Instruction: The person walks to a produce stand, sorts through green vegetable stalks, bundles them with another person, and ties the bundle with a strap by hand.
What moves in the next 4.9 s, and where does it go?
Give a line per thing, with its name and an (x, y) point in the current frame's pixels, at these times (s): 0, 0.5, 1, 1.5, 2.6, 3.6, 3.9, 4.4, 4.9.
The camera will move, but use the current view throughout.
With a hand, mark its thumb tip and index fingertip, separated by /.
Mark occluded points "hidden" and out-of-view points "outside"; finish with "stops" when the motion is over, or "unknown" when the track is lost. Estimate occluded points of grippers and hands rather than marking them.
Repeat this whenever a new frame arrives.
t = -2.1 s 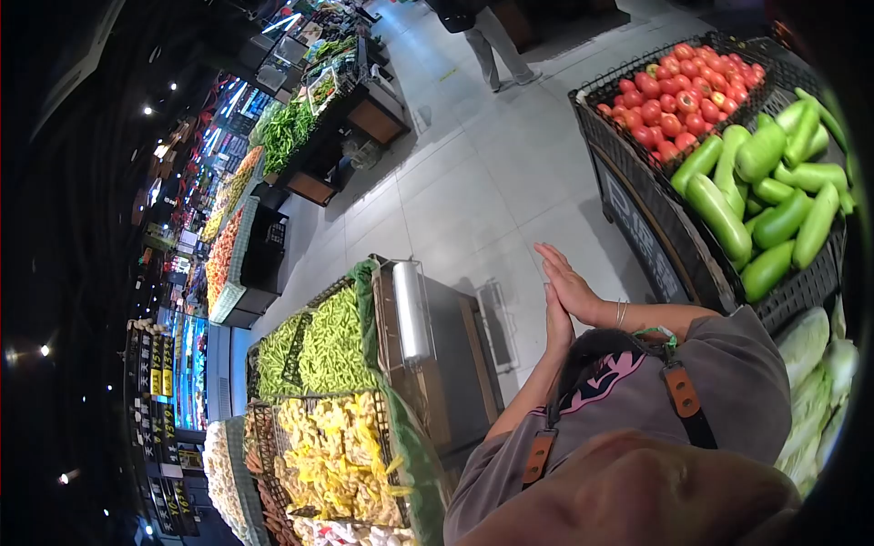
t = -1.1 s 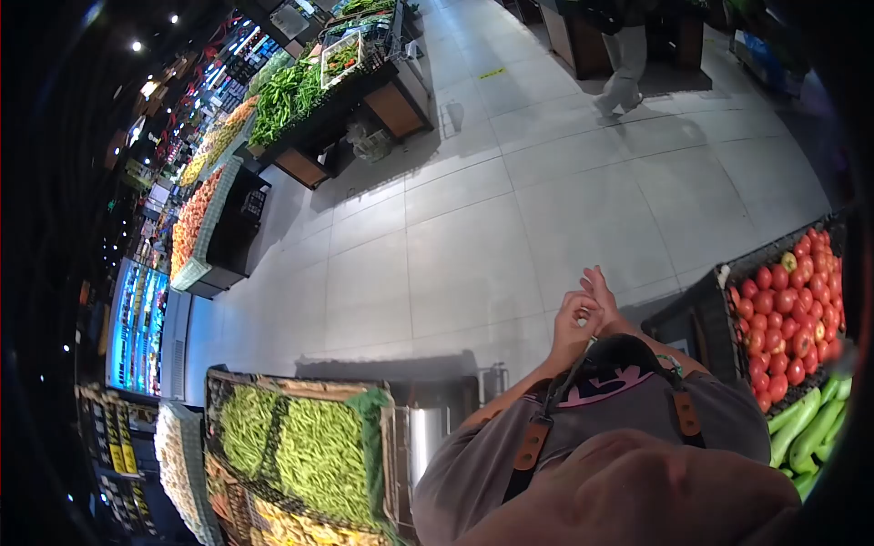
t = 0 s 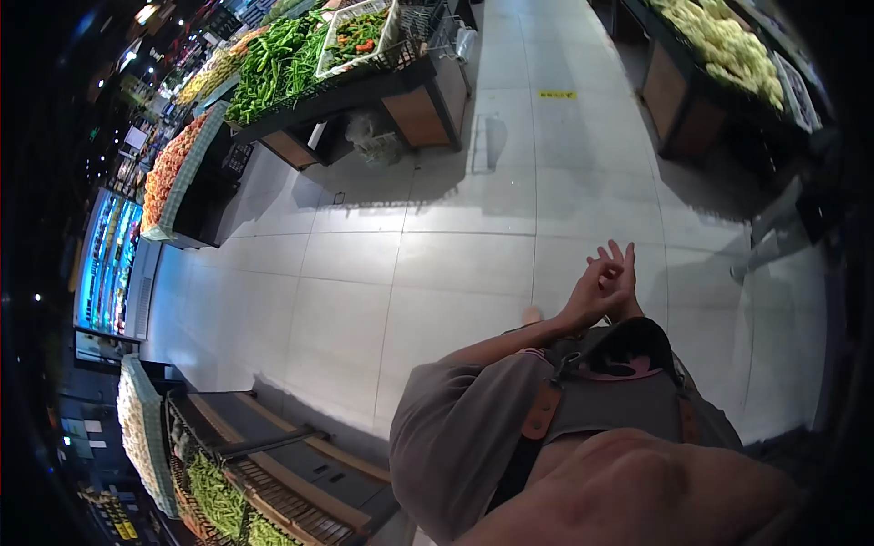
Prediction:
white foam box: hidden hidden (456, 42) (456, 42) (456, 42) (462, 42) (464, 42) (451, 46) (484, 21)
left hand: (624, 292)/(617, 270) (588, 122)/(581, 117) (574, 40)/(568, 41) (552, 11)/(551, 13) outside outside outside outside outside
right hand: (628, 248)/(605, 247) (588, 113)/(574, 125) (573, 44)/(563, 55) (619, 81)/(624, 92) (540, 10)/(544, 14) (477, 14)/(481, 16) (458, 25)/(467, 28) (457, 28)/(464, 32) (505, 5)/(510, 7)

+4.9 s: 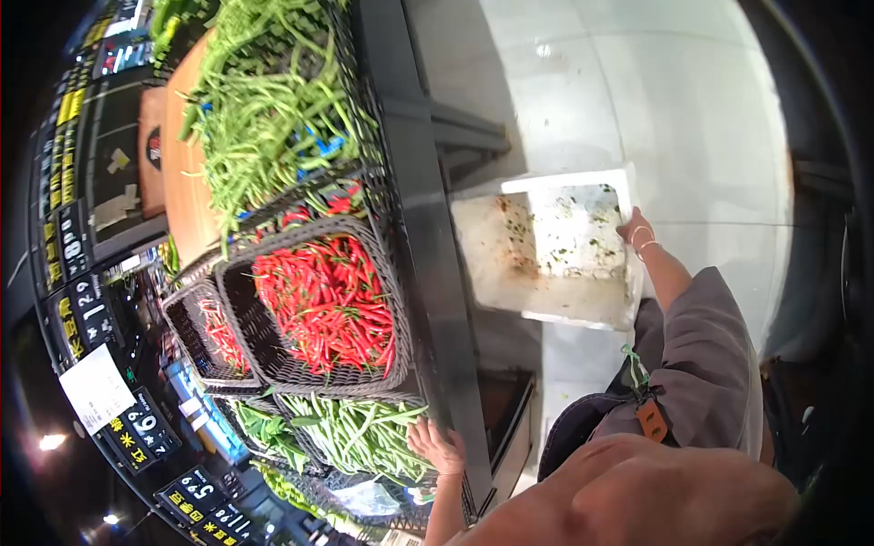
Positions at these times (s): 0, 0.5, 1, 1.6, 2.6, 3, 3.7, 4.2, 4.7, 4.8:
white foam box: (549, 248) (669, 192) (711, 60) outside outside stops
left hand: (445, 433)/(427, 422) (456, 448)/(420, 436) (437, 188)/(392, 147) outside unknown
right hand: (620, 229)/(631, 212) (750, 227)/(766, 217) (782, 144)/(801, 166) unknown

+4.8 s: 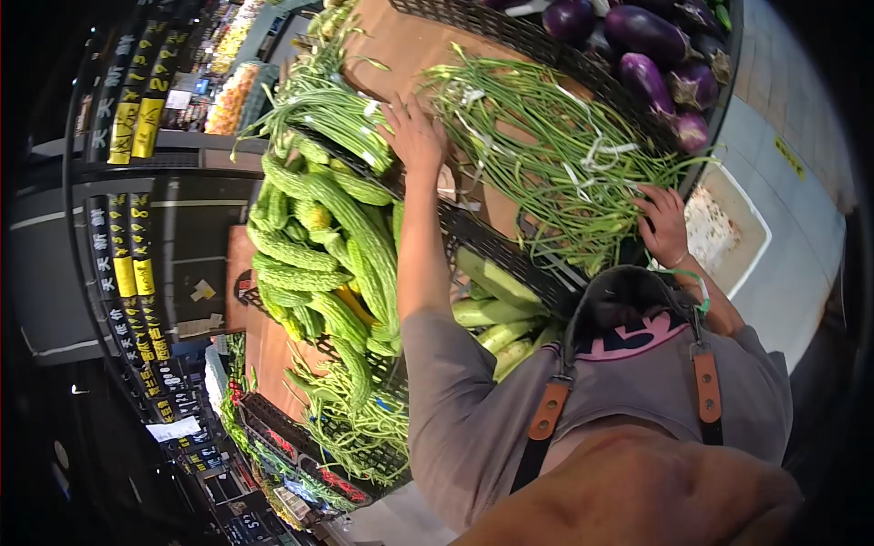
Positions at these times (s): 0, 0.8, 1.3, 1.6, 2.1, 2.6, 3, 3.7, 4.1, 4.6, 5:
loose pile of garlic scapes: (546, 150) (541, 162) (527, 160) (524, 171) (528, 160) stops
small bunch of garlic scapes: hidden hidden hidden hidden hidden hidden (547, 207) (536, 226) (514, 226) (602, 211) (617, 169)
left hand: (435, 120)/(409, 98) (520, 208)/(495, 204) (527, 185)/(502, 183) (509, 157)/(477, 143) (532, 205)/(507, 182) (539, 222)/(539, 212) (537, 220)/(540, 212) (519, 219)/(525, 205) (504, 220)/(507, 211) (608, 248)/(621, 238) (601, 230)/(606, 212)
right hand: (646, 221)/(640, 202) (559, 181)/(574, 122) (555, 206)/(565, 157) (515, 166)/(512, 167) (595, 133)/(596, 109) (544, 159)/(557, 152) (511, 107)/(510, 107) (572, 227)/(569, 241) (595, 194)/(590, 209) (596, 162)/(583, 186) (606, 153)/(597, 167)

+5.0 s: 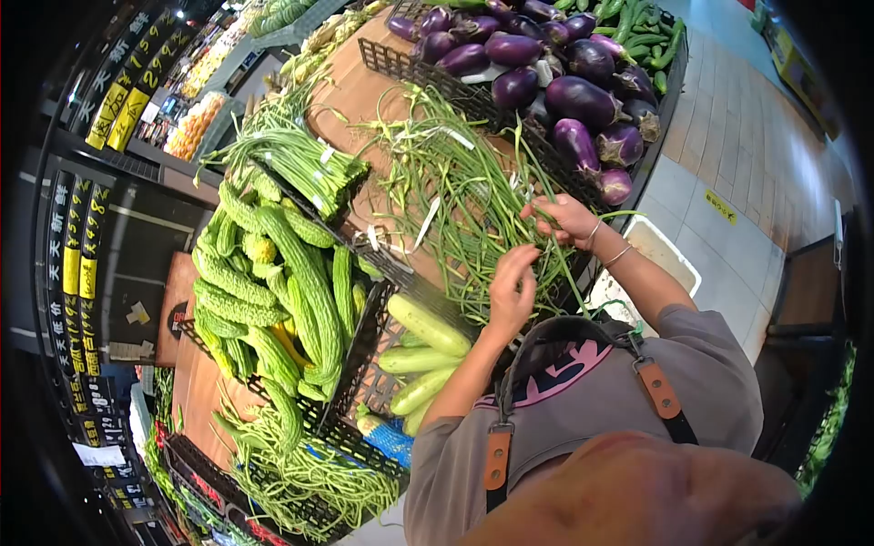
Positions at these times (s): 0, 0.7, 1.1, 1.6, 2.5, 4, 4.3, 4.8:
small bunch of garlic scapes: (544, 218) (483, 255) (467, 262) (452, 265) (475, 262) (404, 290) (488, 278) (474, 273)
left hand: (528, 271)/(533, 253) (464, 239)/(474, 233) (440, 247)/(444, 239) (439, 258)/(440, 241) (458, 248)/(467, 239) (372, 276)/(382, 264) (474, 263)/(483, 264) (447, 259)/(457, 253)
right hand: (534, 204)/(525, 217) (515, 279)/(517, 294) (526, 304)/(535, 304) (542, 283)/(539, 288) (554, 316)/(561, 315) (558, 86)/(550, 101) (471, 96)/(471, 107) (551, 272)/(552, 278)

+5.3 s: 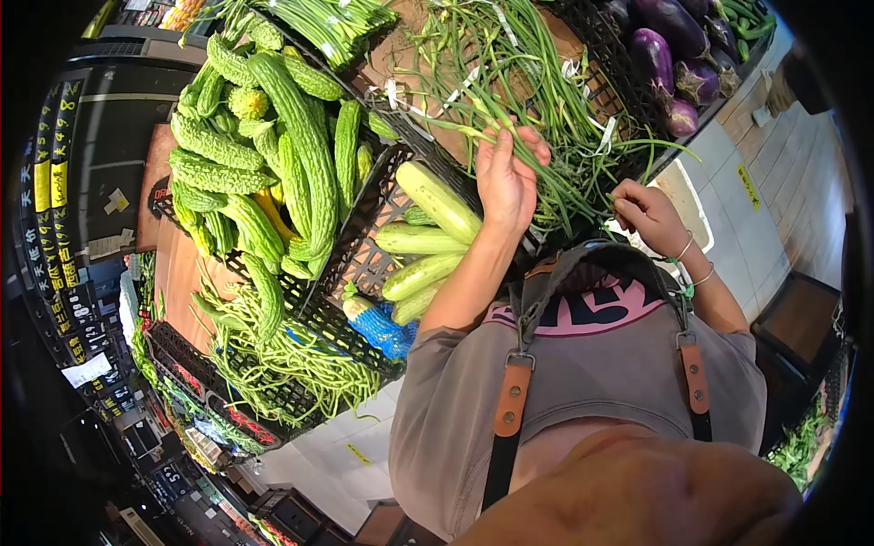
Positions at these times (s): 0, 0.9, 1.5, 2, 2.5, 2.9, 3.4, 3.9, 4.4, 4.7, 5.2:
small bunch of garlic scapes: (522, 147) (560, 158) (572, 158) (570, 166) (429, 188) (452, 191) (494, 175) (439, 154) (452, 164) (489, 168) (500, 169)
left hand: (502, 130)/(511, 121) (555, 139)/(568, 131) (577, 152)/(596, 156) (571, 168)/(591, 168) (399, 166)/(432, 182) (429, 161)/(456, 163) (475, 137)/(497, 130) (413, 132)/(425, 110) (426, 137)/(443, 119) (482, 139)/(498, 135) (488, 132)/(510, 124)
right hand: (618, 203)/(621, 211) (560, 112)/(566, 134) (563, 108)/(546, 116) (551, 137)/(536, 144) (544, 46)/(555, 42) outside (556, 9)/(541, 20) (556, 164)/(547, 149) (575, 160)/(564, 158) (584, 213)/(576, 201) (622, 221)/(618, 212)

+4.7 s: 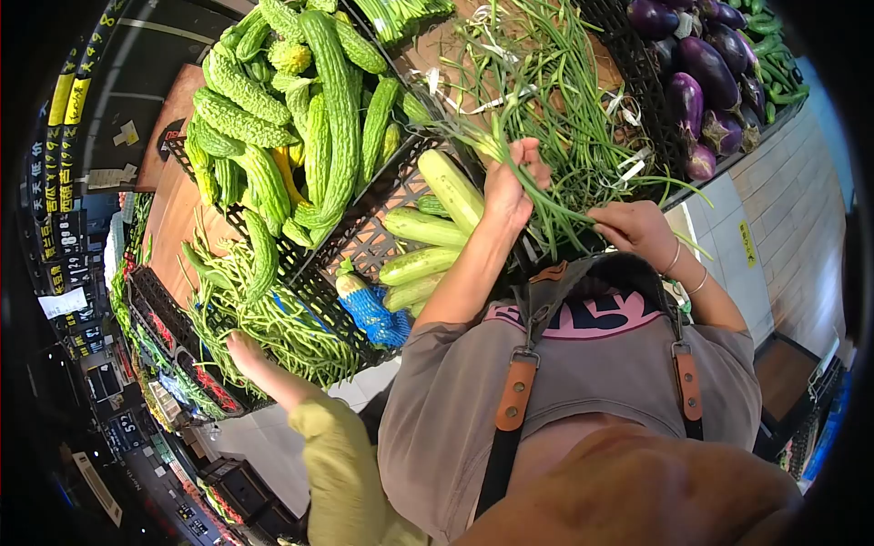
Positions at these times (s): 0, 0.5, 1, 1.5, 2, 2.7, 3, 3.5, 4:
small bunch of garlic scapes: (516, 171) (529, 173) (530, 165) (487, 166) (509, 188) (511, 186) (570, 192) (578, 188) (573, 212)
left hand: (516, 142)/(531, 141) (525, 136)/(546, 133) (536, 147)/(551, 151) (486, 143)/(496, 149) (492, 154)/(509, 152) (507, 155)/(521, 157) (583, 181)/(592, 195) (596, 191)/(599, 209) (595, 221)/(599, 239)
right hand: (600, 230)/(594, 217) (632, 246)/(629, 237) (560, 116)/(559, 90) (594, 48)/(577, 44) (562, 205)/(569, 199) (587, 228)/(581, 214) (603, 169)/(593, 168) (591, 159)/(573, 164) (617, 84)/(625, 68)

